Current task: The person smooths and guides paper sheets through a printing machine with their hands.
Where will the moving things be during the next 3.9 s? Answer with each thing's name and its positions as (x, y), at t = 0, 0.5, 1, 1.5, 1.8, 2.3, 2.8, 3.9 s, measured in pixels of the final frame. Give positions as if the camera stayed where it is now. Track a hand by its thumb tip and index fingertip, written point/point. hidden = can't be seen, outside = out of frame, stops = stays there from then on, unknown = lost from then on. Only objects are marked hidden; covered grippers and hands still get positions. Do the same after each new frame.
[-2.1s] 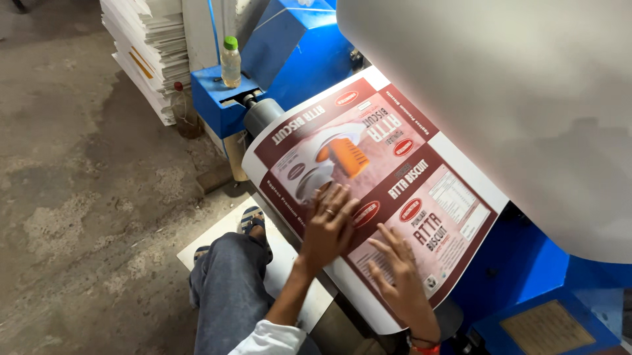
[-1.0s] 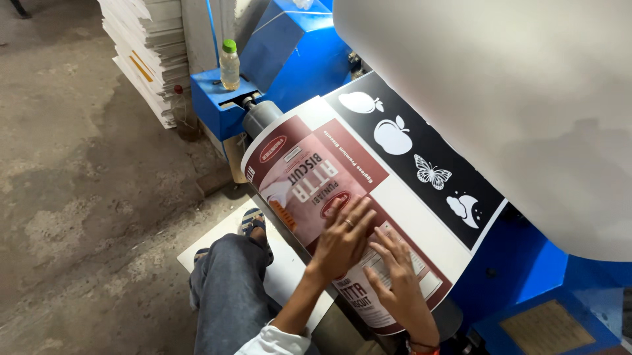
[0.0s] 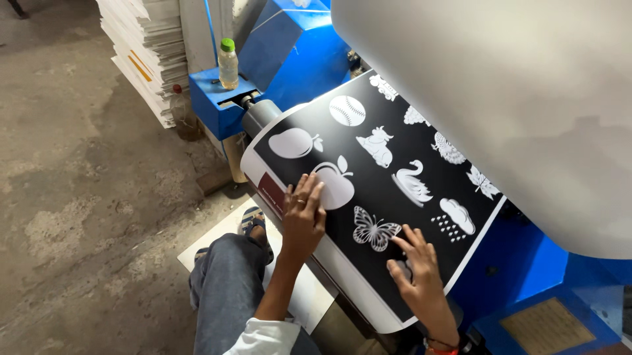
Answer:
left hand: (318, 206)/(320, 182) (349, 219)/(354, 198) (366, 235)/(374, 212) (347, 219)/(351, 198) (332, 208)/(327, 185) (366, 229)/(368, 206) (333, 208)/(327, 184) (309, 200)/(298, 175)
right hand: (389, 263)/(393, 238) (372, 263)/(377, 236) (359, 269)/(370, 235) (372, 263)/(383, 234) (381, 263)/(392, 235) (362, 269)/(371, 238) (376, 265)/(384, 238) (397, 265)/(401, 241)

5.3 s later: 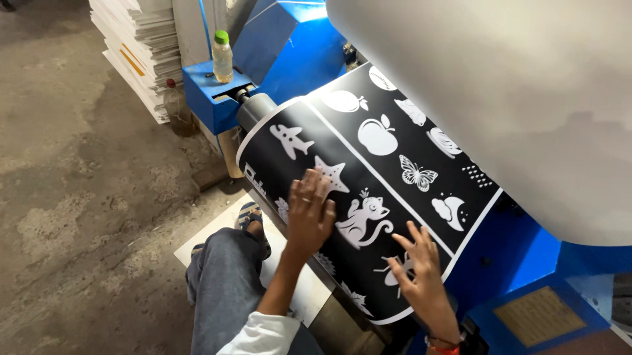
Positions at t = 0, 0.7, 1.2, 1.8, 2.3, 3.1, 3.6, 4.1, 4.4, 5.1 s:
continuous strip of printed paper sheets: (366, 188) (367, 188) (364, 193) (327, 201) (333, 196) (366, 191) (366, 190) stops
left hand: (329, 202)/(326, 178) (355, 217)/(357, 195) (338, 209)/(329, 180) (310, 223)/(306, 198) (299, 208)/(294, 184) (341, 205)/(336, 181) (344, 206)/(340, 179) (327, 196)/(314, 167) (341, 206)/(335, 178) (322, 201)/(317, 175)
right hand: (389, 262)/(394, 237) (378, 263)/(382, 237) (386, 261)/(388, 235) (361, 272)/(362, 245) (381, 264)/(388, 240) (381, 254)/(392, 225) (385, 255)/(392, 227) (393, 251)/(402, 223) (367, 261)/(372, 231) (376, 257)/(384, 228)

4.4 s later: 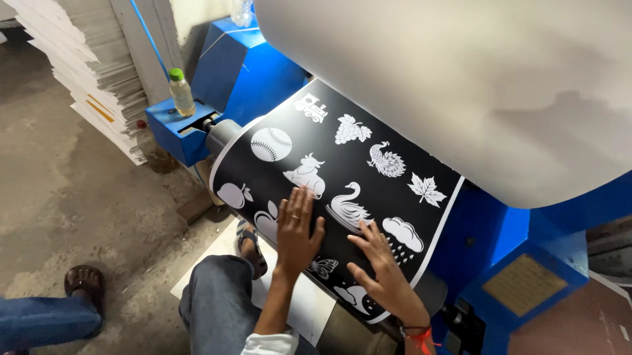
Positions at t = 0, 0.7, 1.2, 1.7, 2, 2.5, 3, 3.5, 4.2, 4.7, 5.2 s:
continuous strip of printed paper sheets: (337, 195) (336, 194) (333, 202) (328, 209) (323, 201) (331, 204) (334, 204) stops
left hand: (318, 218)/(307, 191) (298, 215)/(289, 192) (328, 233)/(324, 210) (308, 225)/(305, 202) (288, 220)/(283, 198) (294, 212)/(282, 189) (309, 214)/(305, 193) (327, 222)/(325, 199) (294, 210)/(289, 189) (302, 216)/(298, 193) (315, 218)/(310, 194)
right hand: (350, 267)/(351, 237) (359, 262)/(362, 232) (343, 273)/(345, 240) (344, 275)/(347, 244) (343, 273)/(347, 244) (355, 264)/(357, 239) (351, 263)/(351, 238) (340, 266)/(338, 247) (349, 262)/(346, 246) (347, 266)/(343, 250) (343, 266)/(339, 248)

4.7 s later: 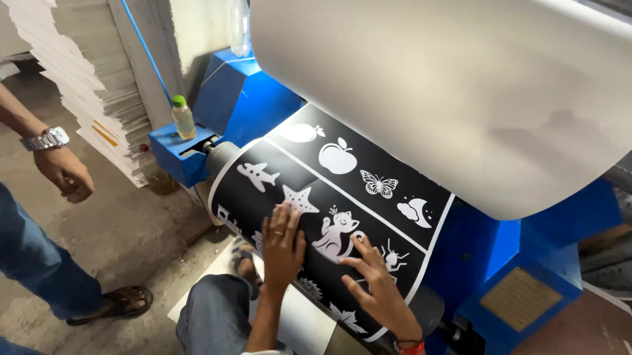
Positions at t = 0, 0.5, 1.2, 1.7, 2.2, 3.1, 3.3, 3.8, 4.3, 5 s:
left hand: (299, 230)/(295, 207) (312, 232)/(307, 208) (294, 226)/(284, 204) (296, 227)/(288, 204) (319, 234)/(314, 210) (270, 219)/(257, 197) (308, 227)/(299, 202) (283, 223)/(270, 199) (266, 218)/(253, 199) (291, 224)/(286, 202)
right hand: (344, 278)/(340, 262) (340, 279)/(336, 261) (342, 273)/(339, 256) (334, 277)/(332, 256) (327, 282)/(323, 259) (352, 264)/(347, 251) (337, 274)/(331, 259) (342, 271)/(337, 260) (359, 263)/(356, 252) (348, 270)/(343, 258)

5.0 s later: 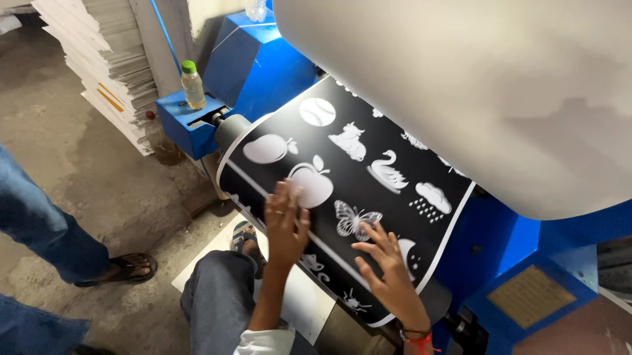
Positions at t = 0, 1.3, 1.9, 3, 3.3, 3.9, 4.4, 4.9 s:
left hand: (299, 210)/(295, 187) (338, 228)/(338, 206) (322, 220)/(321, 199) (314, 208)/(303, 181) (343, 221)/(338, 193) (332, 215)/(325, 189) (343, 222)/(339, 197) (329, 213)/(322, 187)
right hand: (357, 261)/(352, 248) (369, 246)/(369, 220) (360, 246)/(360, 218) (393, 234)/(389, 208) (365, 245)/(359, 216) (352, 261)/(350, 224) (353, 263)/(355, 226) (372, 263)/(377, 229)

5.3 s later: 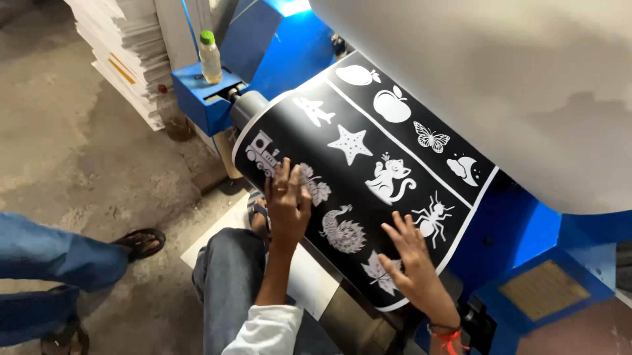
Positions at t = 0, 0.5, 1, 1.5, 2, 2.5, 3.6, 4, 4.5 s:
left hand: (305, 190)/(299, 168) (315, 197)/(314, 174) (341, 205)/(342, 181) (331, 203)/(325, 177) (301, 190)/(296, 167) (292, 188)/(279, 165) (339, 208)/(334, 181) (341, 206)/(334, 180) (296, 195)/(290, 167)
right hand: (379, 257)/(384, 225) (364, 259)/(366, 225) (356, 260)/(358, 228) (370, 254)/(373, 221) (398, 242)/(402, 217) (385, 251)/(388, 221) (362, 261)/(362, 233) (366, 258)/(368, 230) (390, 247)/(393, 222)

